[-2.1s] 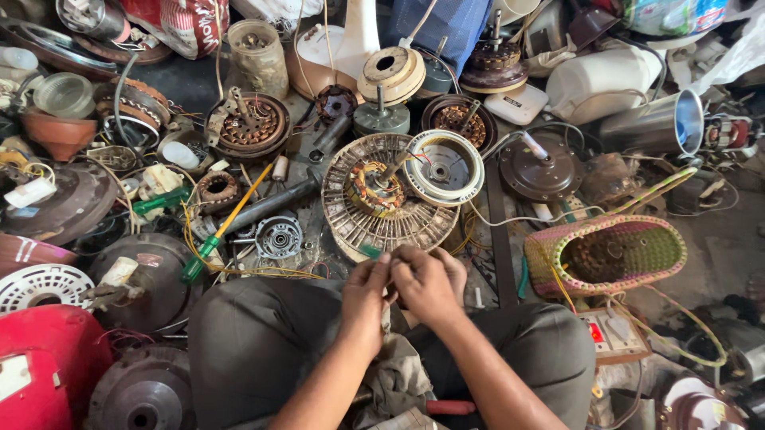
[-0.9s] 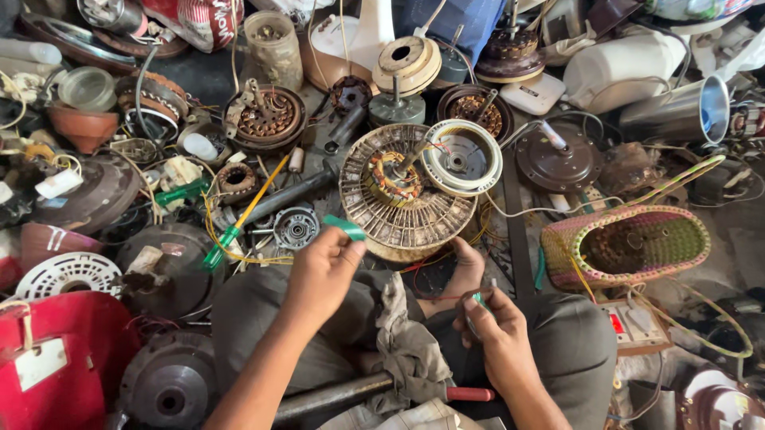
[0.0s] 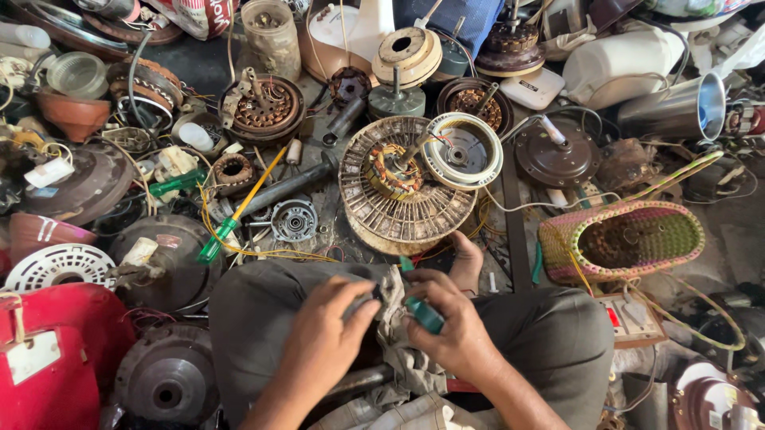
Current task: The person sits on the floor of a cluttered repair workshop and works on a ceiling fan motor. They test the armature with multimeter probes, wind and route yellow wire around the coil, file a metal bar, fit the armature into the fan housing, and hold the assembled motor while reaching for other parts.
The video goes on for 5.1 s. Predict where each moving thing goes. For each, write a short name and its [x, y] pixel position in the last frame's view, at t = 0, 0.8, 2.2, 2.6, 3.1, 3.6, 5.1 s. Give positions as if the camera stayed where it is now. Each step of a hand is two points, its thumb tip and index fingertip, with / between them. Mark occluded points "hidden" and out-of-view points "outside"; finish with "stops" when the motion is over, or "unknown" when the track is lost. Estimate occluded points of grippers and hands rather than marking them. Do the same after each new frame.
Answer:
green insulation strip: [424, 315] [408, 313] [389, 233] [377, 227] [362, 219] [348, 212] [402, 201]
left hand: [373, 307]/[365, 291] [399, 293]/[382, 287] [355, 209]/[349, 232] [382, 243]/[391, 247] [358, 230]/[362, 234] [352, 210]/[353, 214] [399, 188]/[391, 191]
right hand: [407, 324]/[411, 302] [404, 326]/[400, 269] [407, 249]/[401, 249] [391, 232]/[387, 229] [360, 237]/[370, 232] [355, 223]/[358, 225] [414, 206]/[413, 208]

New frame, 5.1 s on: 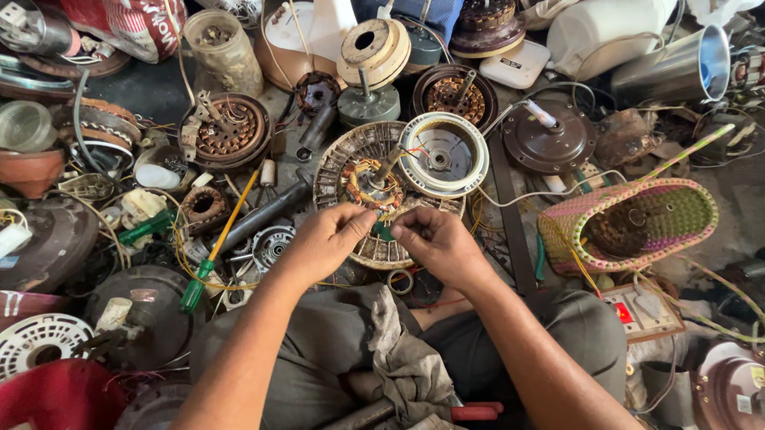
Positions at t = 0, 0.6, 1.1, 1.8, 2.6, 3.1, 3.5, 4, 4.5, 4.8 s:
green insulation strip: [382, 229] [381, 204] [378, 205] [378, 205] [376, 205] [377, 205] [382, 207] [375, 205] stops
left hand: [376, 219]/[370, 218] [368, 190]/[358, 196] [367, 196]/[356, 198] [367, 206]/[369, 192] [351, 215]/[343, 201] [366, 209]/[359, 201] [364, 216]/[369, 200] [365, 206]/[362, 192] [369, 210]/[364, 199] [373, 216]/[372, 207]
right hand: [396, 232]/[397, 233] [394, 201]/[398, 206] [391, 203]/[400, 204] [395, 211]/[390, 200] [396, 216]/[400, 206] [396, 217]/[396, 209] [395, 216]/[396, 208] [392, 214]/[395, 208] [383, 219]/[395, 207] [384, 214]/[395, 207]

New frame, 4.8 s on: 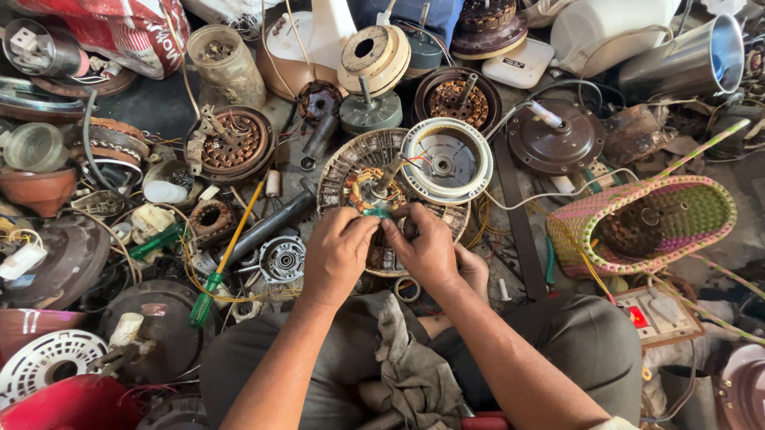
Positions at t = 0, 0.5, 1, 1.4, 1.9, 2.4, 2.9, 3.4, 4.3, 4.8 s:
green insulation strip: [377, 213] [387, 205] [385, 205] [384, 205] [385, 205] [386, 205] [380, 215] [383, 208] [391, 220] hidden
left hand: [374, 227]/[372, 219] [372, 222]/[366, 216] [375, 221]/[372, 213] [365, 214]/[363, 203] [378, 226]/[377, 213] [366, 213]/[379, 186] [356, 229]/[365, 208] [382, 220]/[378, 214] [383, 226]/[388, 215] [387, 223]/[387, 216]
right hand: [385, 224]/[397, 216] [389, 218]/[399, 216] [388, 218]/[398, 217] [389, 218]/[399, 217] [388, 218]/[397, 218] [389, 220]/[398, 216] [392, 223]/[397, 216] [391, 224]/[397, 218] [413, 226]/[413, 215] [397, 229]/[401, 219]

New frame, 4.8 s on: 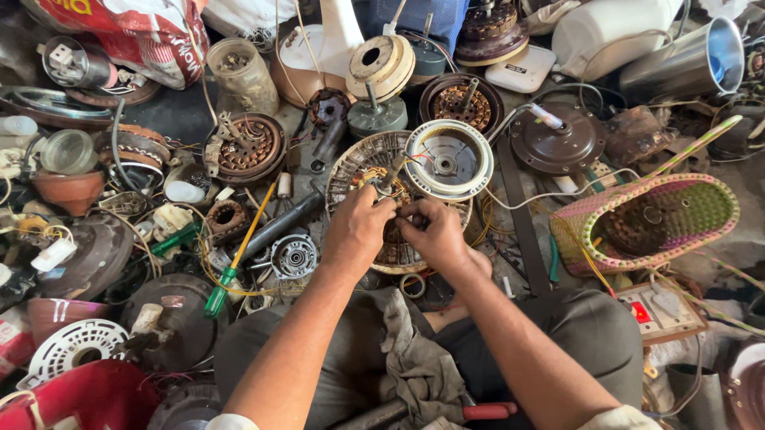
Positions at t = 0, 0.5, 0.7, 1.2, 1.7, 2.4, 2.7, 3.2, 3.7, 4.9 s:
green insulation strip: hidden hidden hidden [431, 290] [386, 285] [330, 280] hidden hidden hidden hidden
left hand: [391, 216]/[391, 209] [386, 213]/[384, 214] [385, 214]/[388, 212] [435, 301]/[427, 269] [357, 304]/[352, 284] [341, 289]/[332, 269] [342, 289]/[334, 269] [320, 273]/[322, 276] [317, 269]/[321, 271] [392, 211]/[388, 208]
right hand: [401, 223]/[404, 214] [402, 226]/[403, 212] [403, 223]/[404, 210] [444, 289]/[437, 267] [424, 249]/[425, 229] [400, 220]/[403, 204] [401, 220]/[407, 210] [398, 217]/[402, 208] [399, 216]/[401, 207] [394, 215]/[400, 198]

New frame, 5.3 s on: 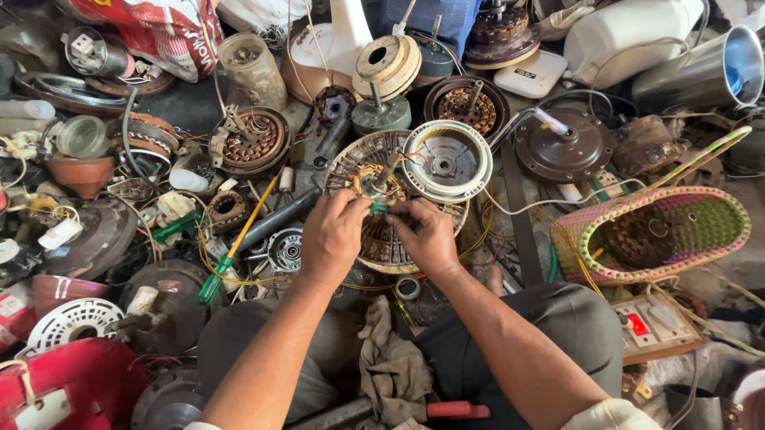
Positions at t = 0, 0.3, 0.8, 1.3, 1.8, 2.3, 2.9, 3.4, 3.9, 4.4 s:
copper-wound armature with shaft: [378, 189] [378, 189] [378, 189] [378, 189] [378, 189] [378, 189] [378, 189] [378, 189] [378, 190] [355, 198]
green insulation strip: [379, 209] [383, 209] [383, 209] [382, 209] [381, 209] [381, 209] [381, 209] [381, 209] [384, 208] [353, 214]
left hand: [368, 213]/[368, 201] [371, 213]/[376, 202] [374, 210]/[374, 203] [368, 214]/[374, 208] [357, 248]/[356, 202] [360, 246]/[363, 204] [366, 254]/[366, 206] [376, 244]/[355, 194] [404, 217]/[351, 159] [385, 215]/[319, 177]
right hand: [390, 219]/[394, 208] [388, 219]/[391, 208] [387, 217]/[391, 206] [389, 217]/[389, 204] [401, 229]/[402, 202] [404, 252]/[412, 207] [394, 259]/[396, 212] [407, 235]/[417, 198] [505, 180]/[515, 164] [474, 190]/[477, 176]

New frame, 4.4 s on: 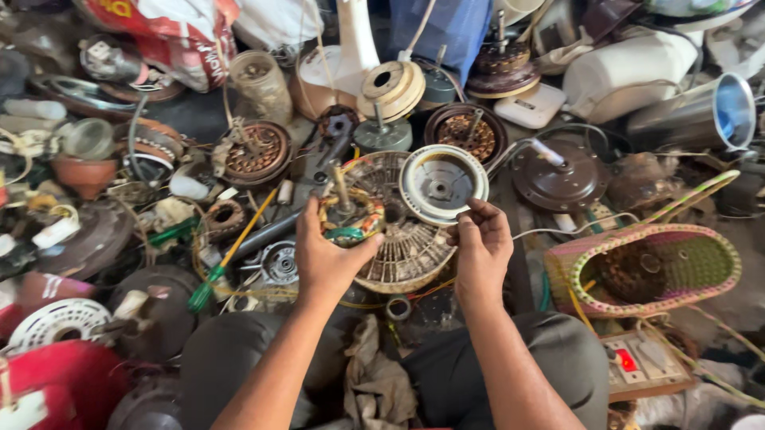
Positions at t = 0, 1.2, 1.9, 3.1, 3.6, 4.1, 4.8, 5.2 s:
copper-wound armature with shaft: [350, 217] [369, 245] stops
flat metal file: [512, 254] [512, 254] [512, 254] [512, 254] [494, 213] [510, 189] [532, 260] [548, 314]
green insulation strip: [345, 234] [379, 250] [366, 255] stops
left hand: [377, 237]/[315, 195] [375, 281]/[350, 212] [367, 282]/[346, 218] [361, 282]/[344, 212] stops
right hand: [467, 217]/[471, 203] [445, 227]/[445, 229] [392, 366]/[392, 349] [489, 258]/[511, 248] [505, 257]/[500, 269] [515, 213]/[542, 216] [537, 230]/[542, 233] [584, 398]/[602, 383]

